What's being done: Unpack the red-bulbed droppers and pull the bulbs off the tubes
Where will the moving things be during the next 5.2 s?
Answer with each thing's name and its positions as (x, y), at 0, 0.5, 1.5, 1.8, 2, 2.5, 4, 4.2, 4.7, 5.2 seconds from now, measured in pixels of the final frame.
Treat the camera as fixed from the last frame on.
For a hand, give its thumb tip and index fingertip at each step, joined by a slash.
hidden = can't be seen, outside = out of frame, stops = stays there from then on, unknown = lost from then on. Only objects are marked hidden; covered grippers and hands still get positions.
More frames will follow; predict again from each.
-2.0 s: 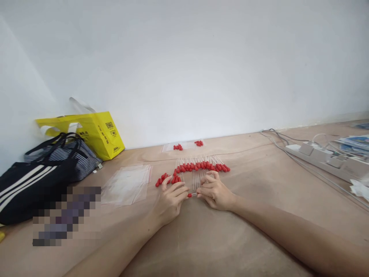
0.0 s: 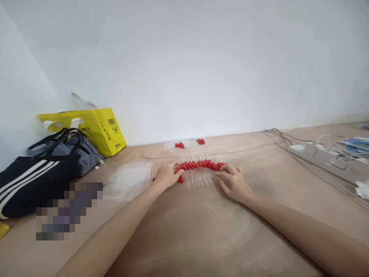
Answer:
red rubber bulb: hidden (175, 163) (189, 185) (193, 186) (193, 188) (186, 189) hidden hidden hidden hidden
clear dropper tube: hidden (182, 158) (199, 184) (201, 185) (201, 187) (204, 184) hidden hidden hidden hidden
red rubber bulb: hidden hidden hidden hidden hidden hidden (184, 164) (181, 163) (191, 184) (193, 187)
left hand: (181, 170)/(179, 167) (176, 165)/(178, 163) (190, 184)/(193, 182) (193, 188)/(196, 185) (191, 190)/(195, 188) (183, 188)/(188, 190) (187, 167)/(189, 166) (184, 164)/(186, 163) (186, 188)/(191, 184) (193, 188)/(197, 182)
right hand: (221, 178)/(215, 177) (218, 179)/(213, 178) (198, 185)/(196, 183) (198, 185)/(198, 186) (200, 185)/(199, 188) (206, 183)/(205, 184) (213, 175)/(214, 178) (213, 175)/(214, 179) (203, 184)/(198, 174) (199, 187)/(196, 185)

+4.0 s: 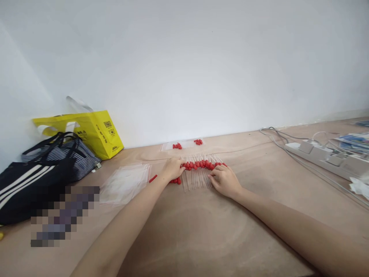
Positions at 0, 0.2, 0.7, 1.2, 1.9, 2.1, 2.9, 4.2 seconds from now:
red rubber bulb: (182, 165) (179, 164) (188, 185) (190, 188) (191, 191) (192, 193) (157, 178) hidden
clear dropper tube: hidden hidden (198, 180) (199, 187) (200, 191) (201, 192) (215, 173) hidden
left hand: (185, 168)/(186, 167) (182, 165)/(184, 164) (183, 189)/(188, 186) (191, 189)/(195, 183) (190, 192)/(194, 192) (190, 194)/(195, 193) (156, 181)/(161, 174) (194, 166)/(193, 166)
right hand: (211, 175)/(211, 179) (210, 175)/(211, 179) (200, 185)/(195, 175) (196, 188)/(194, 186) (200, 188)/(197, 191) (201, 191)/(198, 194) (220, 179)/(211, 174) (213, 179)/(212, 181)

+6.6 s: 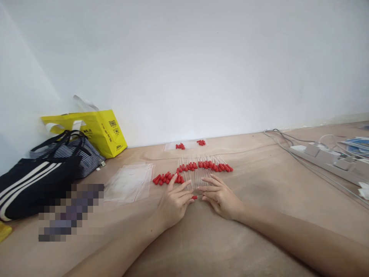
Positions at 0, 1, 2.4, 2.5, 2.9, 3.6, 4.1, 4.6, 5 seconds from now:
red rubber bulb: (194, 198) (158, 172) hidden hidden hidden hidden hidden hidden hidden
clear dropper tube: (204, 198) (218, 173) hidden hidden hidden hidden hidden hidden hidden
red rubber bulb: hidden hidden hidden hidden (166, 166) (182, 203) (190, 196) (192, 194) (193, 195)
clear dropper tube: hidden hidden hidden hidden (171, 156) (199, 200) (200, 196) stops
left hand: (193, 198)/(196, 200) (158, 173)/(157, 166) unknown
right hand: (205, 197)/(200, 200) (224, 178)/(216, 174) (218, 180)/(217, 180) (217, 180)/(217, 179) (211, 195)/(212, 178) (209, 186)/(211, 176) (198, 200)/(195, 193) (200, 194)/(195, 193) (205, 194)/(201, 198)

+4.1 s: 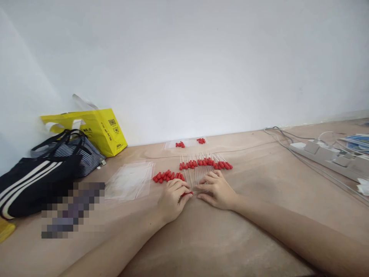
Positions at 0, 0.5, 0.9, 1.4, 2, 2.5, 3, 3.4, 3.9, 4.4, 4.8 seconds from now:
red rubber bulb: (190, 193) (192, 192) (193, 193) (193, 193) (168, 177) (155, 166) (169, 171) hidden hidden hidden hidden
clear dropper tube: (200, 193) (201, 191) (202, 192) (203, 193) (209, 170) (206, 167) (203, 178) hidden hidden hidden hidden
red rubber bulb: hidden hidden hidden hidden hidden hidden hidden hidden hidden (182, 186) (182, 200)
clear dropper tube: hidden hidden hidden hidden hidden hidden hidden hidden hidden (195, 184) (202, 199)
left hand: (191, 194)/(190, 196) (191, 193)/(196, 189) (190, 194)/(195, 196) (188, 194)/(196, 194) (168, 180)/(172, 176) (156, 170)/(153, 169) (173, 172)/(171, 173) (182, 163)/(177, 167) (179, 164)/(176, 163) (182, 185)/(179, 186) (184, 202)/(182, 202)
right hand: (198, 197)/(195, 190) (200, 192)/(195, 191) (205, 191)/(201, 195) (206, 192)/(201, 196) (214, 175)/(206, 171) (210, 168)/(206, 170) (203, 176)/(204, 181) (213, 174)/(213, 177) (212, 186)/(214, 176) (210, 188)/(212, 168) (209, 181)/(210, 168)

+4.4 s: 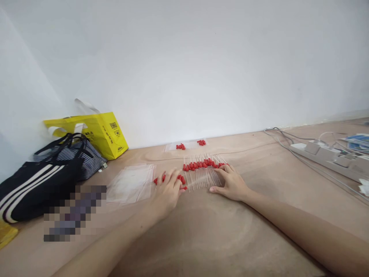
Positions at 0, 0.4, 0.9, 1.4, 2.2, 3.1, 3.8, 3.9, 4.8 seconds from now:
red rubber bulb: (183, 188) (184, 202) (193, 195) (196, 193) (194, 199) (171, 168) hidden hidden hidden
clear dropper tube: (197, 186) (203, 201) (205, 194) (205, 192) (205, 196) (209, 177) hidden hidden hidden
left hand: (183, 187)/(180, 188) (186, 204)/(184, 204) (196, 196)/(195, 196) (193, 195)/(200, 191) (187, 198)/(192, 202) (170, 172)/(168, 168) (184, 165)/(179, 168) (187, 165)/(181, 168) (192, 199)/(189, 202)
right hand: (211, 189)/(213, 170) (210, 183)/(211, 169) (202, 196)/(199, 193) (204, 194)/(198, 192) (210, 194)/(206, 199) (214, 175)/(209, 177) (218, 180)/(216, 182) (219, 179)/(217, 181) (207, 199)/(203, 191)

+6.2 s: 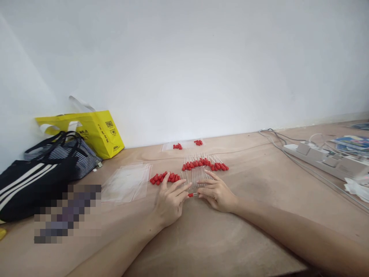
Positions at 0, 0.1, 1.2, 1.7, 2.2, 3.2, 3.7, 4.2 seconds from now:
red rubber bulb: (190, 195) (190, 195) (157, 171) hidden hidden hidden hidden hidden
clear dropper tube: (201, 195) (201, 194) (187, 180) hidden hidden hidden hidden hidden
red rubber bulb: hidden hidden hidden hidden (178, 165) (191, 193) (190, 195) (190, 196)
left hand: (186, 195)/(193, 197) (182, 194)/(189, 197) (158, 173)/(155, 173) (175, 164)/(172, 166) (185, 154)/(183, 151) (191, 195)/(193, 190) (188, 195)/(192, 197) (185, 196)/(191, 199)
right hand: (201, 194)/(197, 198) (204, 193)/(199, 198) (188, 179)/(188, 182) (208, 184)/(206, 186) (209, 183)/(210, 174) (199, 193)/(195, 193) (203, 194)/(194, 195) (204, 195)/(196, 197)

